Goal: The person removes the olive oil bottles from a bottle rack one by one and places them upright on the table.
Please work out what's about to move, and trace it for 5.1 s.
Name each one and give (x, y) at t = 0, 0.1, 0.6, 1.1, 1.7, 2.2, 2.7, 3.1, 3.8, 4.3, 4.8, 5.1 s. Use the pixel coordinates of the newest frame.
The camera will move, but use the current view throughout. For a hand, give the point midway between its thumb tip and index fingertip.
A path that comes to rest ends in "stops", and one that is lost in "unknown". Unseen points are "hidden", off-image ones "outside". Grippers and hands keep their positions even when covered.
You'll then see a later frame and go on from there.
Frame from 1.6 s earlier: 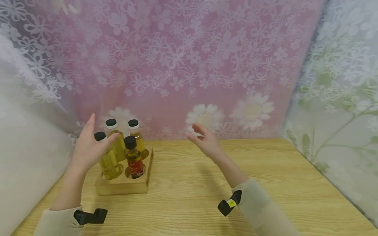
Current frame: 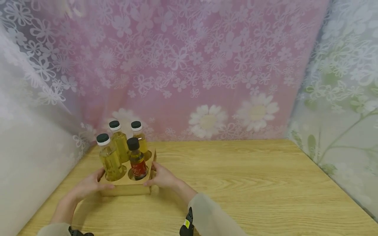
wooden four-hole bottle rack: (128, 174) (128, 174) (131, 174) (138, 175) (157, 175) (174, 176) (181, 178) stops
red-labeled olive oil bottle: (137, 161) (137, 161) (140, 161) (148, 161) (169, 161) (187, 163) (195, 165) (195, 165) (195, 165) (197, 158) (227, 142) (241, 145)
white-collared olive oil bottle with dark label: (141, 140) (140, 140) (142, 139) (150, 139) (167, 137) (185, 138) (191, 139) (192, 143) stops
slim white-collared olive oil bottle: (120, 142) (120, 143) (122, 142) (130, 142) (149, 142) (166, 141) (173, 142) stops
faceted white-collared olive oil bottle: (110, 159) (110, 159) (113, 159) (120, 159) (141, 158) (159, 159) (167, 161) stops
left hand: (117, 174) (116, 175) (118, 176) (126, 175) (144, 173) (160, 174) (167, 177) stops
right hand: (152, 171) (152, 172) (155, 172) (162, 172) (181, 173) (199, 175) (206, 178) (205, 169) (198, 164) (201, 152) (230, 138) (245, 139)

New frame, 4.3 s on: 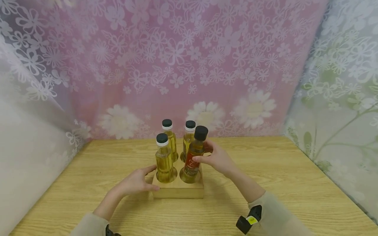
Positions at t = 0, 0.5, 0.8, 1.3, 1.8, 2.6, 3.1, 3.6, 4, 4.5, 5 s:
red-labeled olive oil bottle: (194, 156) (225, 140) (239, 143) (252, 143) (256, 143) stops
right hand: (198, 150) (228, 135) (243, 136) (256, 137) (260, 138) (265, 139) (244, 139) (217, 137) (202, 137) (194, 140) (192, 141)

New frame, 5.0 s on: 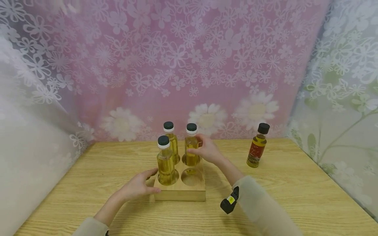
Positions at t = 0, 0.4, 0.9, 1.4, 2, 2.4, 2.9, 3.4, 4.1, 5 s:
white-collared olive oil bottle with dark label: (191, 146) (197, 139) (222, 131) (252, 143) (265, 157) (265, 158) (267, 159) stops
right hand: (194, 143) (200, 133) (226, 125) (256, 135) (268, 146) (269, 149) (271, 150) (279, 155) (246, 148) (200, 138)

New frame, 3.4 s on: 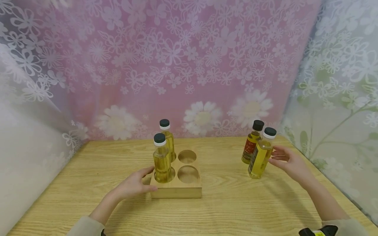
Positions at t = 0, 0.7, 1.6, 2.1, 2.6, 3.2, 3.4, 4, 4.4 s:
slim white-collared olive oil bottle: (168, 140) (168, 140) (168, 140) (168, 140) (168, 140) (168, 140) (169, 139) (179, 128) (193, 123)
right hand: (273, 152) (241, 145) (196, 135) (181, 135) (169, 138) (170, 137) (171, 136) (184, 119) (197, 115)

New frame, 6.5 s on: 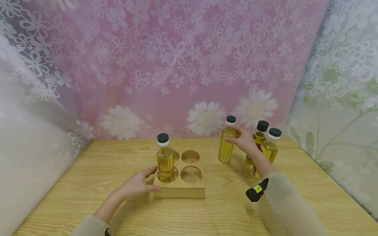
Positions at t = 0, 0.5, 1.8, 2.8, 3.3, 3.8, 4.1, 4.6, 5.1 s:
faceted white-collared olive oil bottle: (165, 159) (165, 159) (165, 159) (165, 159) (167, 156) (174, 148) (182, 142) (202, 140) (220, 143)
right hand: (232, 132) (235, 136) (187, 150) (168, 155) (171, 151) (178, 139) (187, 135) (208, 131) (226, 134)

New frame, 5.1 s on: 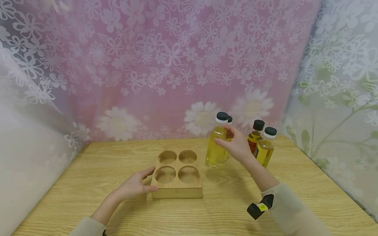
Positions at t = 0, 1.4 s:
faceted white-collared olive oil bottle: (216, 142) (234, 156)
right hand: (222, 133) (241, 146)

